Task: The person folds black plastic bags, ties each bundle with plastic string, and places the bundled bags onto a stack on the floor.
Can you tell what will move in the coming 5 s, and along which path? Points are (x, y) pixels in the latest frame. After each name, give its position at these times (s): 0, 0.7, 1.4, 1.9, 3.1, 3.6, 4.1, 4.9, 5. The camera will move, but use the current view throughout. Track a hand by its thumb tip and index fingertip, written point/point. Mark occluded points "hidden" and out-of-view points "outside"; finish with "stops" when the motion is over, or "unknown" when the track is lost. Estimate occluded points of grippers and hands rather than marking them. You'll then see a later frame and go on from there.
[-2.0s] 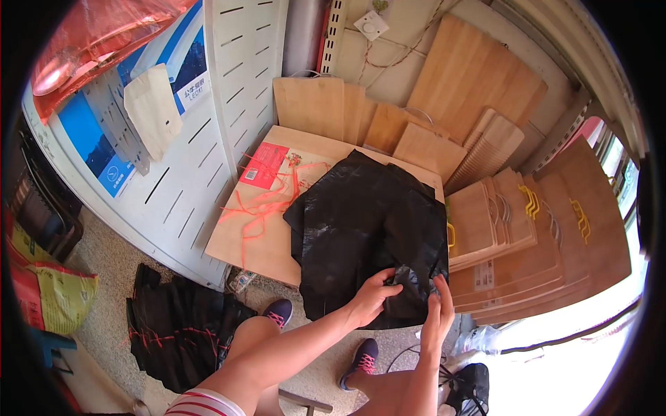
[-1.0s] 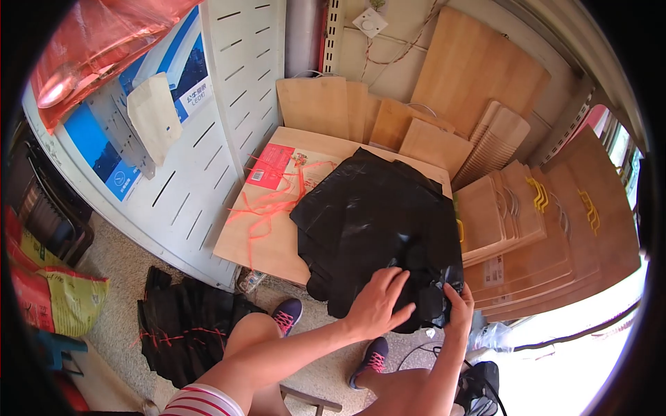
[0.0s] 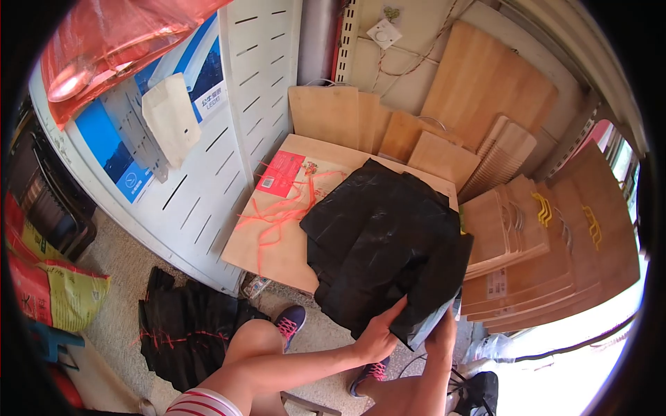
black plastic bags: (421, 279) (430, 310) (427, 317) (408, 294) (397, 246) (386, 280) (391, 270) (399, 257) (397, 254)
left hand: (405, 323)/(408, 296) (409, 369)/(438, 341) (396, 371)/(426, 358) (372, 324)/(395, 300) (347, 231)/(345, 214) (320, 304)/(329, 296) (345, 281)/(344, 272) (368, 276)/(365, 261) (380, 286)/(376, 266)
right hand: (459, 299)/(441, 289) (438, 295)/(436, 286) (445, 298)/(452, 287) (450, 302)/(463, 289) (475, 259)/(475, 245) (450, 311)/(447, 306) (450, 308)/(452, 299) (422, 287)/(413, 285) (423, 283)/(406, 280)

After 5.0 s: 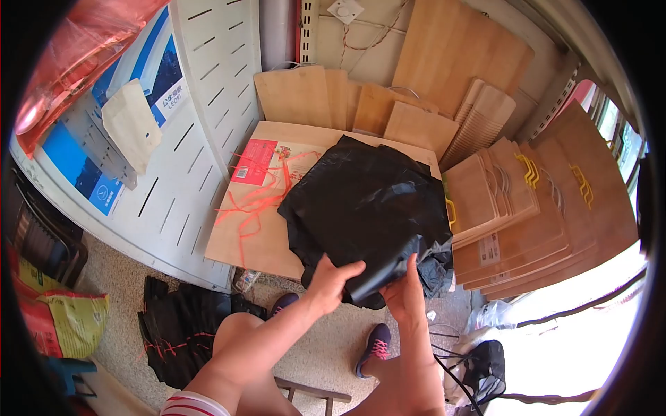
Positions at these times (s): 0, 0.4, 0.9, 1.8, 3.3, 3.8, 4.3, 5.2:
black plastic bags: (380, 229) (398, 249) (488, 216) (361, 242) (317, 235) (313, 232) (312, 220) (305, 219)
left hand: (364, 265)/(358, 245) (392, 301)/(389, 274) (352, 247)/(360, 246) (329, 234)/(319, 224) (284, 272)/(290, 256) (279, 267)/(288, 256) (275, 261)/(286, 252) (293, 263)/(299, 250)
right hand: (410, 257)/(393, 256) (420, 252)/(405, 247) (475, 239)/(476, 244) (428, 284)/(423, 293) (371, 259)/(378, 251) (408, 241)/(407, 237) (367, 195)/(361, 188) (351, 231)/(352, 219)

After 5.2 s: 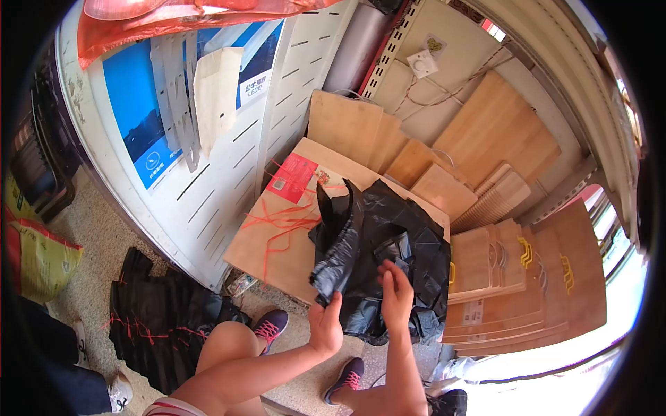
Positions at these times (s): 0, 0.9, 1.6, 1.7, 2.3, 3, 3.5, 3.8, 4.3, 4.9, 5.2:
black plastic bags: (352, 255) (374, 275) (382, 272) (381, 272) (374, 270) (397, 276) (395, 274) (391, 270) (377, 266) (384, 271) (384, 271)
left hand: (336, 294)/(339, 282) (380, 343)/(387, 302) (358, 284)/(351, 268) (343, 277)/(341, 262) (343, 293)/(333, 277) (363, 334)/(396, 305) (390, 334)/(391, 289) (371, 296)/(370, 280) (349, 250)/(353, 244) (371, 256)/(357, 234) (356, 253)/(353, 245)
right hand: (386, 275)/(386, 263) (408, 321)/(412, 319) (392, 309)/(391, 306) (408, 307)/(408, 297) (397, 320)/(401, 297) (400, 317)/(403, 309) (401, 285)/(396, 280) (378, 292)/(401, 267) (373, 288)/(381, 255) unknown

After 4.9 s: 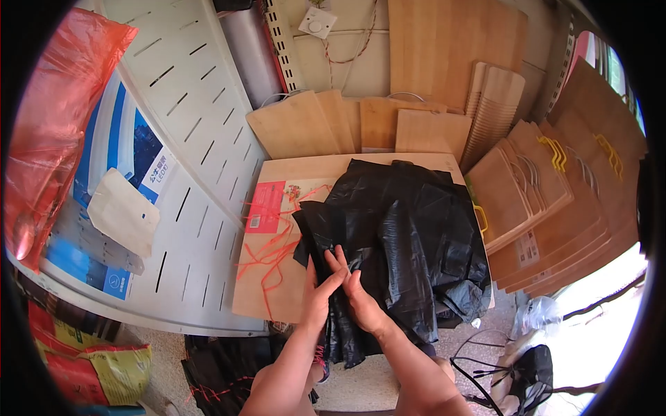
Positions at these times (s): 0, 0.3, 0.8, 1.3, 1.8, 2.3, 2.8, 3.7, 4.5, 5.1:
black plastic bags: (364, 276) (368, 274) (367, 267) (375, 263) (390, 270) (386, 273) (399, 279) (417, 272) (421, 283) (447, 281)
red plastic string: hidden hidden hidden hidden hidden hidden hidden hidden (272, 256) (415, 260)
left hand: (336, 268)/(323, 245) (327, 267)/(327, 257) (337, 257)/(349, 248) (376, 261)/(365, 251) (362, 275)/(357, 260) (366, 284)/(352, 270) (391, 304)/(380, 261) (412, 326)/(399, 285) (281, 275)/(280, 269) (366, 310)/(375, 302)

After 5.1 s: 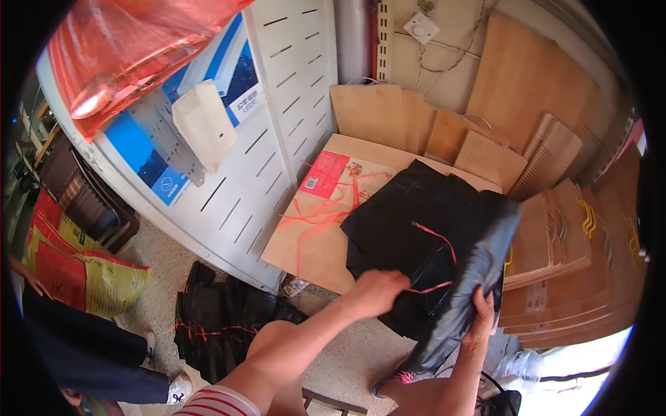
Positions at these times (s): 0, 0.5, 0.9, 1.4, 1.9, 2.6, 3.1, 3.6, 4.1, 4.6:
black plastic bags: (473, 286) (404, 276) (449, 283) (451, 280) (409, 277) (411, 285) (430, 267) (428, 276) (427, 264) (437, 262)
red plastic string: (451, 260) (378, 297) (386, 302) (435, 290) (435, 287) (435, 282) (440, 279) (447, 276) (453, 273) (407, 261)
left hand: (393, 292)/(404, 287) (371, 278)/(372, 276) (383, 255)/(391, 254) (397, 285)/(406, 286) (382, 267)/(388, 267) (402, 278)/(408, 283) (404, 259)/(412, 260) (404, 258)/(411, 260) (401, 240)/(407, 238) (438, 289)/(444, 287)
right hand: (477, 288)/(477, 272) (414, 278)/(429, 258) (468, 269)/(464, 262) (469, 275)/(466, 263) (425, 281)/(434, 265) (434, 292)/(441, 289) (448, 272)/(455, 270) (465, 280)/(458, 266) (477, 268)/(469, 261) (428, 284)/(425, 267)

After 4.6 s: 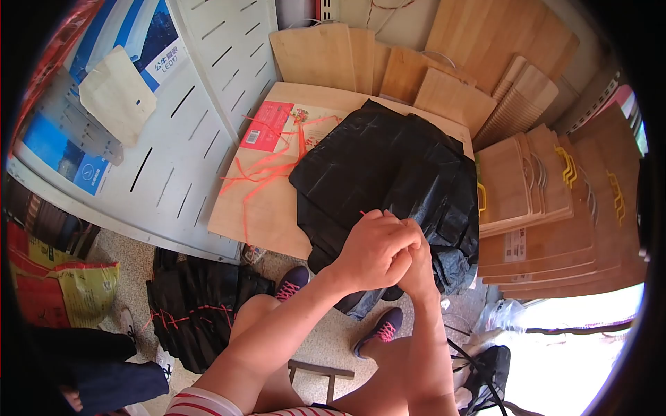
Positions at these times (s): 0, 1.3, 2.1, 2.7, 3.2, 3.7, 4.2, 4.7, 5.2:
black plastic bags: (401, 213) (394, 241) stops
red plastic string: (364, 214) (390, 237) (396, 229) (406, 238) (399, 236) (405, 244) (399, 241) (399, 241) hidden
left hand: (405, 246)/(412, 244) (358, 229)/(360, 227) (396, 233)/(391, 232) (393, 230)/(399, 222) (392, 238)/(400, 229) (397, 234)/(402, 232) (380, 229)/(392, 208) (389, 286)/(383, 240) (375, 287)/(362, 246)
right hand: (393, 240)/(387, 220) (420, 241)/(425, 243) (396, 238)/(397, 235) (403, 239)/(400, 238) (402, 249)/(403, 242) (411, 237)/(412, 234) (434, 249)/(440, 231) (426, 278)/(466, 240) (438, 274)/(465, 240)

